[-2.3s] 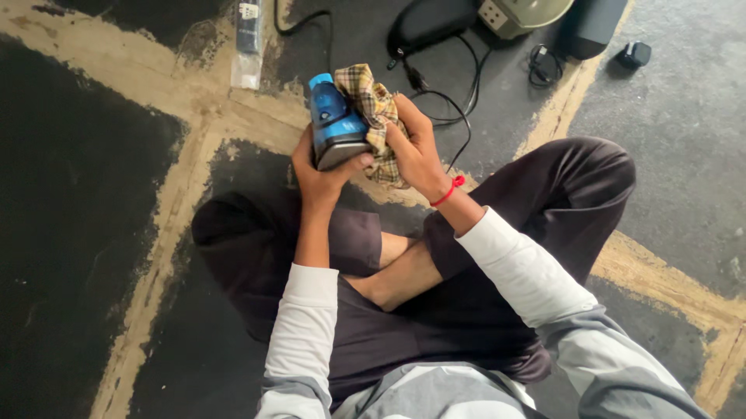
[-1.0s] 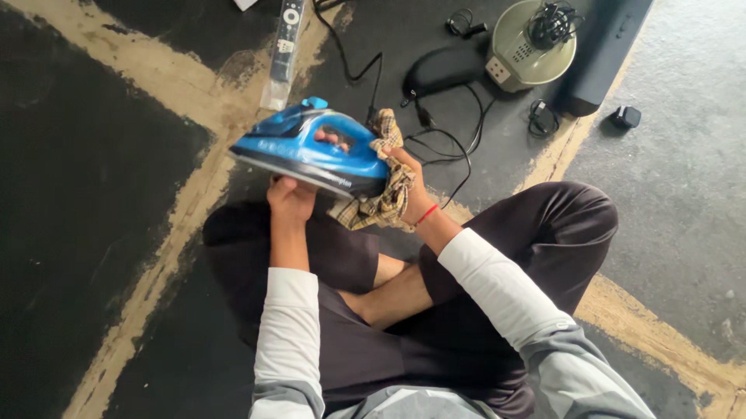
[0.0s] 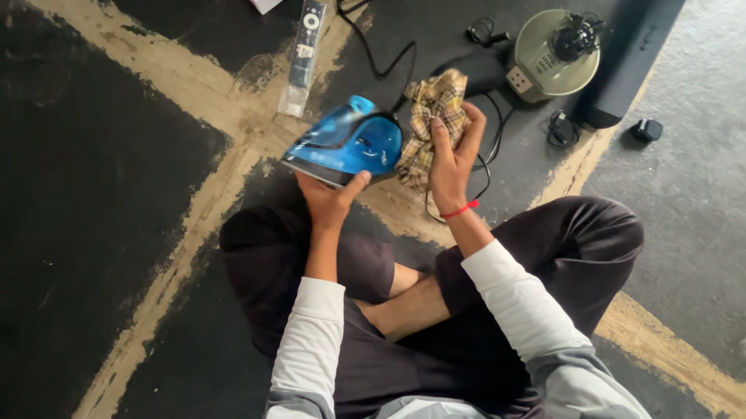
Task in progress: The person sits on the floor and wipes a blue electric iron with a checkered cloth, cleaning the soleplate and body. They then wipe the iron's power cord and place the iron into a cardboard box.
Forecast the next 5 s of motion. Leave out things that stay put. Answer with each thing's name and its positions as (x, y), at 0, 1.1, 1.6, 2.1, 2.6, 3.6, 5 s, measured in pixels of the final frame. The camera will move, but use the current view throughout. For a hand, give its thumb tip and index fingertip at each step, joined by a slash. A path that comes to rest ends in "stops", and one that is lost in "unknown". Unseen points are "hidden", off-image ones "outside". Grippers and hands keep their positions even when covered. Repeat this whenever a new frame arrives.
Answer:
blue electric iron: (345, 145) (362, 171) (366, 141) (350, 151) (348, 154) (369, 177) (350, 148)
yellow checkered cloth: (430, 122) (388, 140) (370, 165) (382, 176) (430, 162) (403, 118) (405, 132)
left hand: (366, 171)/(320, 137) (388, 188)/(345, 142) (382, 172)/(332, 138) (373, 173)/(319, 141) (366, 181)/(305, 145) (369, 210)/(340, 137) (384, 177)/(348, 144)
right hand: (436, 121)/(452, 103) (406, 160)/(402, 135) (384, 187)/(390, 155) (388, 184)/(381, 161) (455, 151)/(442, 153) (421, 185)/(412, 112) (385, 183)/(410, 129)

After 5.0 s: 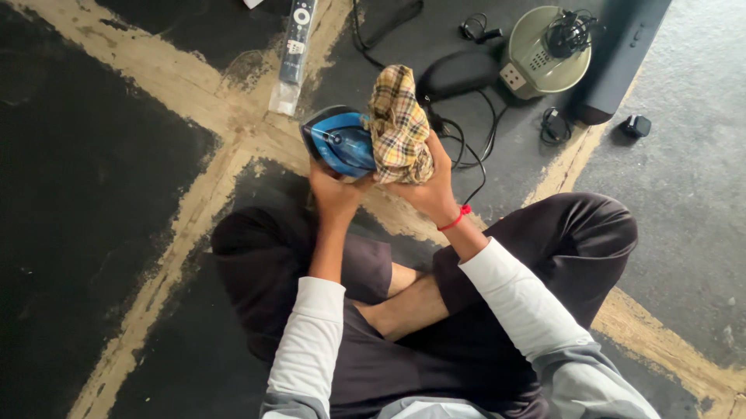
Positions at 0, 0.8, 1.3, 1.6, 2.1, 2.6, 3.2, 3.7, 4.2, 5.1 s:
blue electric iron: (343, 143) (333, 163) (364, 184) (374, 177) (381, 142) (338, 154) (288, 146) (276, 149) (204, 159) (202, 136)
yellow checkered cloth: (399, 126) (382, 137) (386, 123) (398, 127) (339, 178) (392, 138) (489, 112) (395, 162) (364, 159) (384, 130)
left hand: (379, 172)/(341, 139) (362, 178)/(338, 162) (381, 186)/(355, 152) (381, 184)/(353, 145) (372, 190)/(347, 166) (363, 176)/(336, 158) (306, 164)/(280, 158) (294, 171)/(264, 167) (231, 169)/(209, 172) (221, 133)/(184, 140)
right hand: (379, 179)/(404, 123) (399, 186)/(394, 133) (398, 163)/(396, 134) (403, 146)/(402, 125) (371, 209)/(362, 177) (399, 176)/(404, 145) (497, 127)/(541, 92) (411, 194)/(399, 122) (387, 177)/(378, 128) (398, 152)/(412, 108)

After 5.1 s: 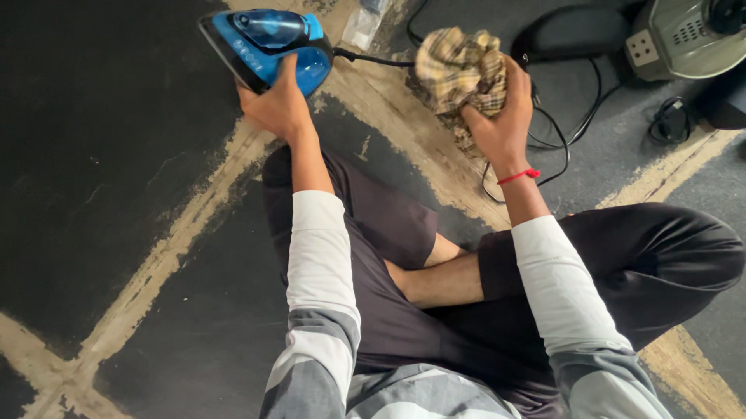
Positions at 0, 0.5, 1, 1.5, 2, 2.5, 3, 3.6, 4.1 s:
blue electric iron: (268, 49) (294, 47) stops
yellow checkered cloth: (462, 77) (499, 76) (565, 56) (626, 14) (665, 7) (656, 15) (615, 17) outside (641, 12)
black power cord: (394, 61) (394, 61) (394, 61) (394, 61) outside (497, 23) (466, 73) (472, 42) (479, 56)
left hand: (288, 48)/(249, 50) (308, 56)/(260, 46) (313, 86)/(269, 74) outside outside (496, 88)/(523, 92) (465, 31)/(483, 25) outside (479, 29)/(479, 18)
right hand: (471, 106)/(501, 55) (505, 82)/(515, 64) (566, 60)/(598, 26) (636, 19)/outside (677, 10)/outside (674, 11)/outside (623, 17)/outside outside (678, 21)/outside

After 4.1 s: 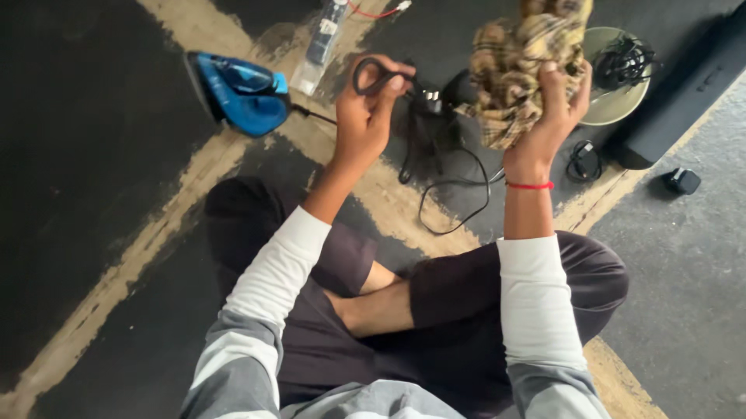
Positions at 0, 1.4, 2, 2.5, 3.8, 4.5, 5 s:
yellow checkered cloth: (527, 70) (429, 111) (398, 125) (450, 94) (369, 142) (376, 136) (376, 111)
black power cord: (406, 102) (404, 179) (417, 192) (413, 166) (362, 197) (355, 190) (354, 168)
left hand: (397, 79)/(396, 71) (380, 147)/(370, 126) (403, 158)/(405, 131) (408, 151)/(413, 127) (405, 144)/(403, 109) (394, 137)/(407, 120) (358, 113)/(382, 102)
right hand: (551, 76)/(577, 59) (436, 115)/(450, 99) (408, 134)/(420, 106) (435, 126)/(440, 107) (389, 167)/(381, 127) (396, 154)/(398, 119) (381, 151)/(397, 111)

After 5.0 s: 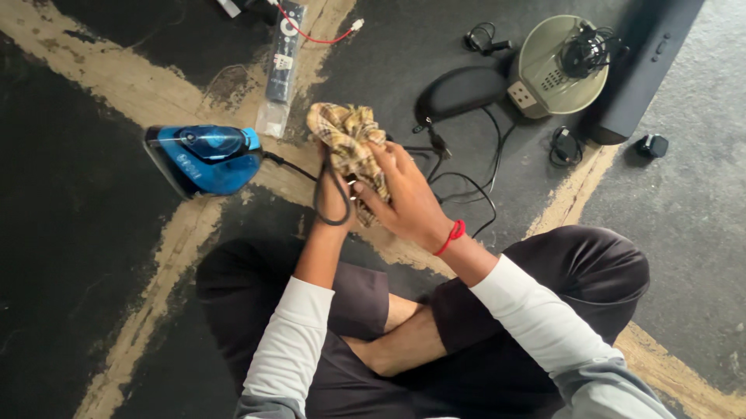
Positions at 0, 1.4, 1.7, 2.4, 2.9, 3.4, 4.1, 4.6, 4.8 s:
yellow checkered cloth: (352, 147) (366, 144) (367, 147) (370, 146) (369, 148) (394, 139) (359, 137) (357, 135) (380, 137)
black power cord: (333, 200) (351, 192) (343, 189) (351, 174) (346, 165) (368, 145) (320, 182) (329, 165) (351, 152)
left hand: (329, 146)/(351, 128) (362, 158)/(361, 135) (361, 167)/(350, 149) (357, 154)/(358, 136) (360, 145)/(349, 127) (377, 149)/(373, 144) (347, 163)/(365, 153) (350, 164)/(364, 151) (369, 161)/(377, 143)
right hand: (365, 188)/(375, 143) (370, 176)/(378, 133) (379, 172)/(386, 131) (388, 161)/(388, 130) (374, 177)/(382, 139) (409, 144)/(413, 125) (378, 174)/(384, 130) (379, 171)/(387, 136) (399, 157)/(401, 128)

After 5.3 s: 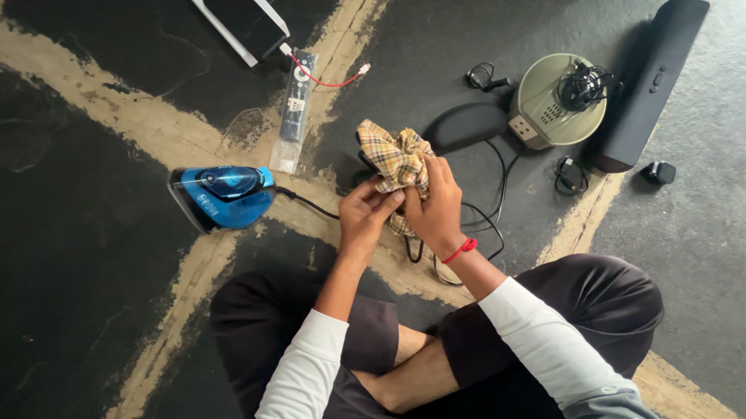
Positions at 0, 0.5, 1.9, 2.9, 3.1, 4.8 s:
yellow checkered cloth: (396, 161) (372, 166) (429, 150) (436, 169) (401, 187) (431, 62)
black power cord: (364, 184) (350, 199) (378, 217) (368, 194) (374, 192) (372, 205)
left hand: (399, 196)/(394, 175) (358, 183)/(353, 168) (366, 191)/(353, 163) (382, 185)/(349, 184) (383, 206)/(356, 173) outside
right hand: (414, 184)/(418, 155) (382, 212)/(383, 180) (447, 160)/(444, 145) (456, 159)/(462, 135) (416, 196)/(421, 167) (439, 68)/(457, 34)

